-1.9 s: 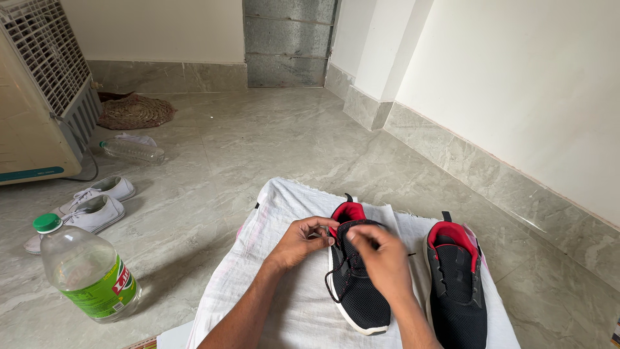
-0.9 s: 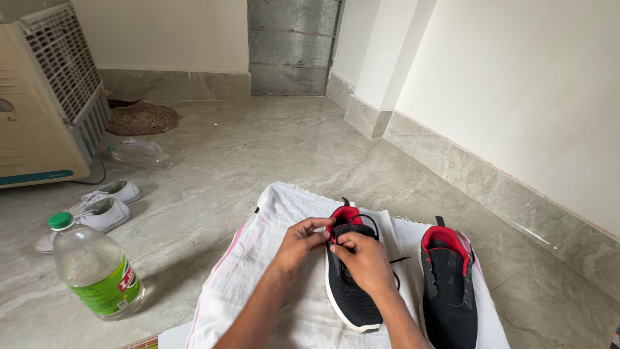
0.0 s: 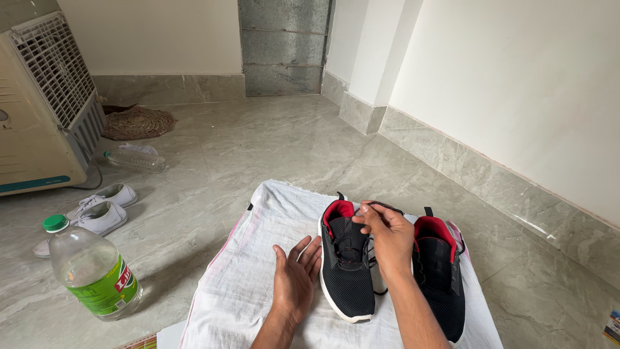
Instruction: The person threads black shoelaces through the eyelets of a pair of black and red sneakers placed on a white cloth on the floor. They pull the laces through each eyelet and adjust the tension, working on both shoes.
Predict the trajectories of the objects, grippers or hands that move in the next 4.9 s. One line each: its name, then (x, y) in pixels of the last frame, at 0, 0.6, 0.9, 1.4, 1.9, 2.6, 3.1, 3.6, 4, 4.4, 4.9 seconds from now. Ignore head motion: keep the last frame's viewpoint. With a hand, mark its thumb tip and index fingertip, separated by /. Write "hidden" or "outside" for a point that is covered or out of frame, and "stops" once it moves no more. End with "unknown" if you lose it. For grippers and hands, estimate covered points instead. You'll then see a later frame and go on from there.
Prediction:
black shoelace: (360, 242) (371, 250) (370, 254) (370, 258) (355, 264) (354, 264) (381, 237) (372, 258) (372, 258) (376, 263) (369, 256)
left hand: (272, 246)/(311, 239) (315, 250)/(316, 243) (352, 278)/(322, 244) (347, 281)/(325, 250) (348, 279)/(328, 251) (350, 280)/(328, 252) (350, 280)/(326, 251) (349, 280)/(325, 252) (346, 279)/(326, 250) (343, 276)/(330, 252) (342, 277)/(344, 255)
right hand: (365, 206)/(362, 204) (389, 195)/(383, 192) (376, 195)/(367, 194) (374, 210)/(378, 199) (348, 240)/(350, 236) (353, 226)/(357, 223) (344, 261)/(345, 256) (382, 236)/(384, 222) (382, 239)/(384, 231) (389, 239)/(390, 233) (378, 243)/(386, 230)

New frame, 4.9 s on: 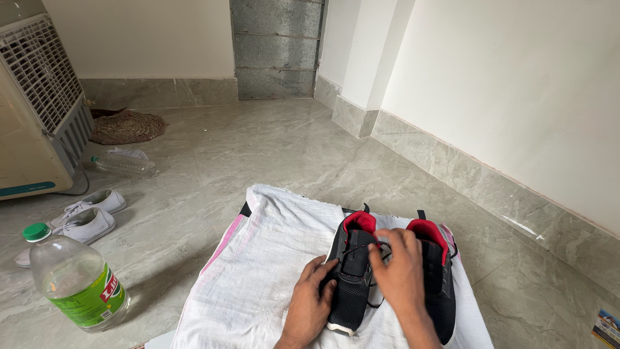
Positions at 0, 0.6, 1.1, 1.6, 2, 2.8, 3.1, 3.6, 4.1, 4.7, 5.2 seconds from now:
black shoelace: (362, 260) (353, 252) (355, 254) (353, 254) (352, 254) (353, 255) (351, 257) (375, 258) (364, 271) (388, 269) (361, 276)
left hand: (335, 281)/(337, 258) (336, 282)/(335, 256) (335, 282)/(335, 258) (334, 281)/(334, 258) (334, 281)/(334, 258) (333, 280)/(333, 259) (332, 282)/(332, 260) (329, 283)/(331, 261) (329, 282)/(328, 256) (342, 325)/(346, 314) (328, 292)/(343, 265)
right hand: (372, 247)/(379, 233) (340, 264)/(346, 260) (339, 276)/(347, 271) (341, 274)/(347, 268) (342, 270)/(346, 267) (341, 279)/(342, 278) (340, 275)/(344, 271) (334, 272)/(332, 271) (342, 337)/(340, 337) (332, 276)/(341, 274) outside

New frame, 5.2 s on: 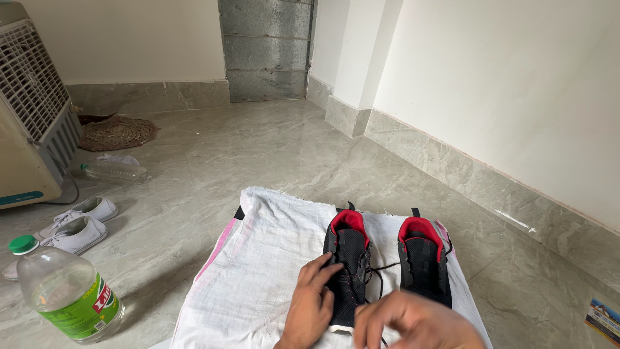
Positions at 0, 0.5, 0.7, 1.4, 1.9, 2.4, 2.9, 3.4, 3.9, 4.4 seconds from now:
black shoelace: (360, 277) (382, 269) (381, 272) (367, 299) (371, 282) (351, 288) (328, 258) (287, 247) (293, 252) (293, 254)
left hand: (328, 295)/(342, 267) (326, 297)/(334, 286) (322, 296)/(328, 288) (349, 267)/(354, 253) (374, 264)/(373, 255) (366, 234)/(371, 205) (262, 197)/(241, 181) (351, 270)/(359, 260) (357, 272)/(363, 268) (365, 274)/(362, 265)
right hand: outside (495, 227)/(483, 215) (496, 232)/(488, 222) (379, 295)/(374, 288) (355, 304)/(360, 306) (352, 305)/(359, 309) (356, 303)/(362, 304) (365, 304)/(367, 298) (362, 287)/(367, 278) (363, 285)/(363, 289)

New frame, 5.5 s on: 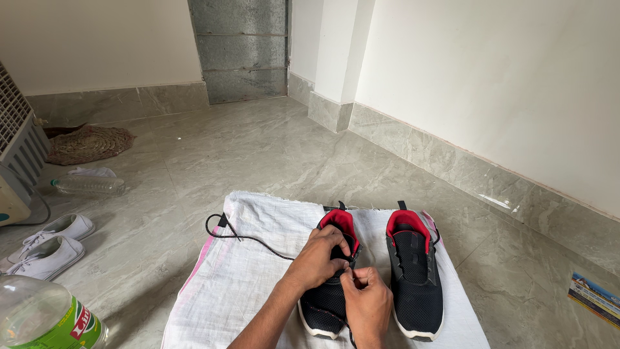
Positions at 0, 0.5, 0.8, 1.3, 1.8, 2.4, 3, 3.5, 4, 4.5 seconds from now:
black and red sneaker: (328, 274) (329, 275) (329, 274) (324, 272) (317, 268) stops
black shoelace: (275, 253) (275, 254) (276, 255) (273, 257) (271, 258) (321, 268) (313, 258) (312, 260) (317, 259) (321, 262)
left hand: (347, 268)/(346, 256) (343, 262)/(346, 260) (346, 260)/(339, 259) (348, 255)/(334, 256) (340, 247)/(330, 252) (328, 287)/(297, 251) (320, 329)/(282, 258) (317, 330)/(280, 261) (317, 329)/(284, 263) (319, 327)/(286, 260)
right hand: (345, 271)/(352, 279) (346, 271)/(354, 275) (344, 272)/(356, 265) (354, 276)/(350, 262) (351, 285)/(341, 264) (352, 256)/(348, 244) (347, 251)/(344, 253) (341, 257)/(341, 257) (348, 248)/(348, 249) (410, 207)/(397, 202)

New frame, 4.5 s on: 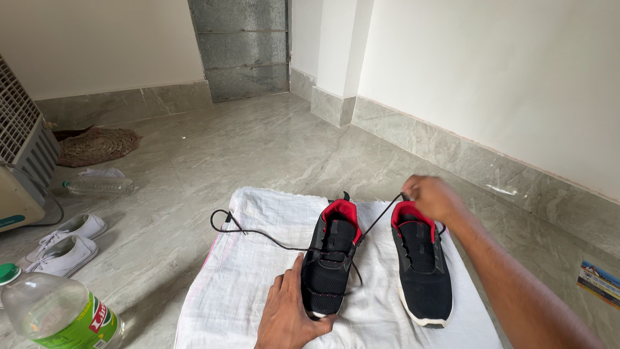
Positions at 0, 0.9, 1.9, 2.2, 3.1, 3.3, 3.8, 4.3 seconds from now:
black and red sneaker: (330, 261) (329, 254) (331, 250) stops
black shoelace: (329, 255) (326, 250) (330, 249) (326, 248) (326, 248) (326, 248) (290, 254) (282, 272)
left hand: (330, 319)/(294, 254) (324, 316)/(295, 252) (335, 317)/(296, 255) (334, 317)/(294, 260) (340, 316)/(296, 265) (352, 312)/(304, 269) (300, 289)/(292, 266) (219, 227)/(230, 219)
right hand: (416, 199)/(403, 194) (360, 245)/(356, 242) (417, 174)/(416, 172) (380, 226)/(368, 209) (346, 229)/(340, 220) (308, 247)/(308, 238) (299, 261)/(297, 251) (301, 284)/(301, 278)

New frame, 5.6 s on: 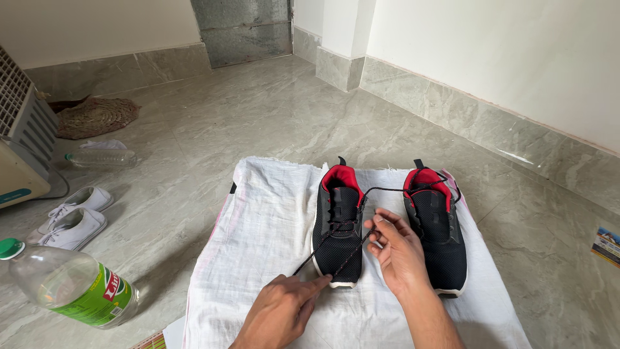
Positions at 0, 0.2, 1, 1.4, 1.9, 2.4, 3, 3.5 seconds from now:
black shoelace: (339, 242) (340, 244) (317, 255) stops
left hand: (313, 301)/(328, 279) (322, 294)/(330, 280) (316, 208)/(333, 196) (319, 200)/(323, 197) (316, 200)/(321, 197) stops
right hand: (379, 220)/(377, 213) (373, 214)/(367, 210) (335, 234)/(337, 233) (333, 230)/(336, 227) (330, 232)/(334, 230) stops

